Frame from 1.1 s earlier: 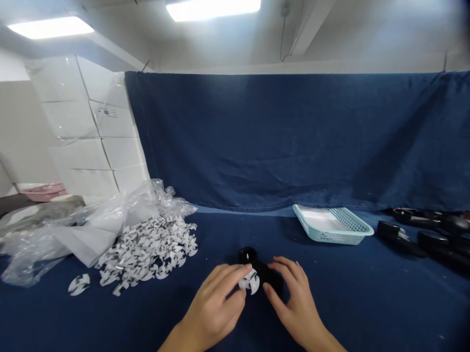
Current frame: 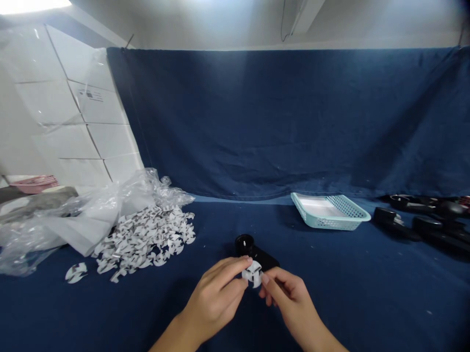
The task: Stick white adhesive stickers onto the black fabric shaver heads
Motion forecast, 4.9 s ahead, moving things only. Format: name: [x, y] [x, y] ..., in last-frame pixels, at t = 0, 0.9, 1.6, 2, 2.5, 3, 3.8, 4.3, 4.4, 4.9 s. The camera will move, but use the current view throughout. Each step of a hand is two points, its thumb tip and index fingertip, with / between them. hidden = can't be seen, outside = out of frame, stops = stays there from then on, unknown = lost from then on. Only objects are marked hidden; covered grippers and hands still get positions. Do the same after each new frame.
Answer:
white three-blade disc: [253, 274] [254, 274] [256, 275] [255, 275] [254, 273] [249, 270] [258, 288] [266, 335] [266, 334] [233, 253]
black fabric shaver body: [259, 257] [259, 257] [259, 257] [259, 257] [259, 257] [259, 257] [261, 261] [259, 261] [259, 261] [258, 269]
left hand: [240, 280]/[251, 287] [243, 285]/[256, 291] [245, 286]/[258, 291] [243, 285]/[255, 290] [242, 285]/[253, 291] [237, 280]/[249, 288] [240, 285]/[252, 297] [250, 312]/[259, 341] [250, 310]/[260, 340] [226, 258]/[225, 263]
right hand: [260, 275]/[259, 292] [258, 283]/[258, 288] [257, 285]/[259, 289] [257, 288]/[258, 287] [257, 285]/[258, 288] [270, 265]/[266, 268] [266, 272]/[266, 255] [264, 271]/[266, 256] [264, 271]/[266, 256] [261, 280]/[263, 263]

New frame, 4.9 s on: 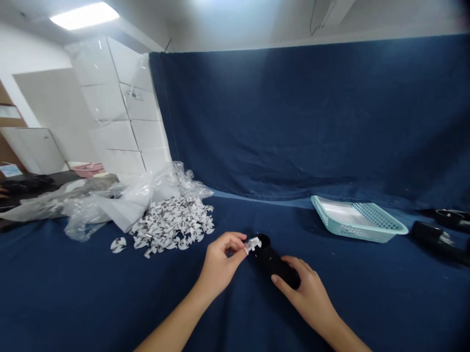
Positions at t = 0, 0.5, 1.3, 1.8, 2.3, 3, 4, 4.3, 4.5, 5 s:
black fabric shaver body: [275, 264] [260, 281] stops
left hand: [245, 249]/[244, 252] [240, 249]/[244, 251] [249, 253]/[252, 255] [249, 252]/[253, 254] [249, 252]/[253, 252] [248, 252]/[252, 252] [249, 253]/[255, 256] [251, 258]/[256, 257] [253, 261]/[256, 257] [254, 254]/[256, 256]
right hand: [277, 275]/[279, 260] [262, 301]/[264, 278] [261, 302]/[259, 281] stops

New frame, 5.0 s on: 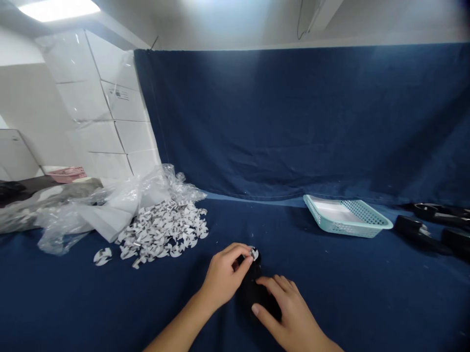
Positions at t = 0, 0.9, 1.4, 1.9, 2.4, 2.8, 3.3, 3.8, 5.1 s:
white three-blade disc: [253, 253] [251, 256] [252, 256] [251, 255] [254, 260] [251, 261] [249, 260] [252, 263] [255, 262]
left hand: [250, 258]/[253, 260] [250, 257]/[251, 257] [250, 256]/[254, 252] [251, 256]/[254, 252] [257, 275]/[257, 256] [256, 285]/[254, 259] [256, 281]/[251, 249] [258, 281]/[249, 243] [258, 282]/[251, 245]
right hand: [259, 306]/[255, 285] [255, 310]/[254, 287] [256, 306]/[254, 286] [273, 274]/[270, 265] [259, 250]/[250, 250] [256, 255]/[248, 256] [255, 258]/[244, 267] [260, 259]/[250, 271] [261, 260]/[250, 264]

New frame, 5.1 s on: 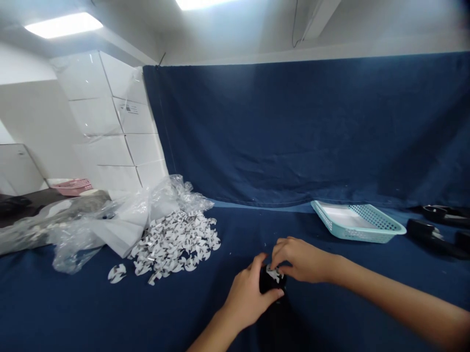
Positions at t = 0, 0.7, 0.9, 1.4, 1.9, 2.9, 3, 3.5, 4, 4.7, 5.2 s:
white three-blade disc: [275, 274] [272, 274] [270, 273] [275, 271] [274, 271] [275, 271] [275, 271] [275, 271] [271, 270] [271, 268] [330, 274]
black fabric shaver body: [277, 306] [276, 305] [273, 304] [276, 304] [276, 302] [277, 304] [277, 303] [278, 304] [278, 305] [278, 302] [337, 314]
left hand: [279, 294]/[268, 255] [279, 294]/[267, 254] [279, 295]/[266, 254] [280, 296]/[268, 255] [279, 294]/[268, 255] [280, 296]/[268, 255] [280, 295]/[269, 256] [281, 296]/[267, 255] [278, 290]/[265, 254] [278, 283]/[266, 252] [334, 293]/[316, 252]
right hand: [281, 271]/[270, 276] [276, 270]/[270, 276] [275, 268]/[269, 275] [286, 268]/[275, 273] [278, 266]/[274, 268] [280, 267]/[280, 275] [282, 267]/[275, 271] [279, 270]/[274, 277] [274, 265]/[275, 273] [276, 268]/[272, 268] [339, 270]/[321, 272]

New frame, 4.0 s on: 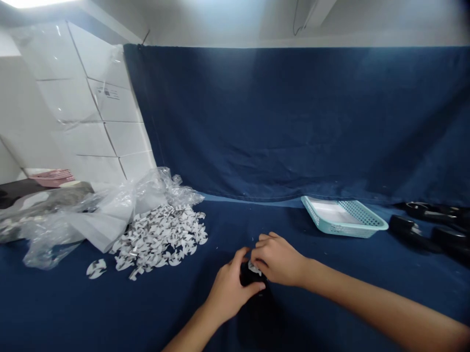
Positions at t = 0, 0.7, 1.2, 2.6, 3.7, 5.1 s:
white three-blade disc: [255, 267] [255, 265] [311, 271] [344, 281] [338, 279] [341, 284]
black fabric shaver body: [259, 300] [260, 297] [316, 309] [345, 312] [341, 312] [346, 315]
left hand: [260, 286]/[250, 250] [261, 280]/[251, 249] [314, 289]/[300, 249] [344, 303]/[328, 260] [345, 302]/[325, 260] [348, 309]/[326, 257]
right hand: [258, 262]/[258, 269] [260, 265]/[256, 264] [320, 267]/[303, 269] [353, 277]/[333, 269] [341, 285]/[322, 262] [350, 278]/[330, 263]

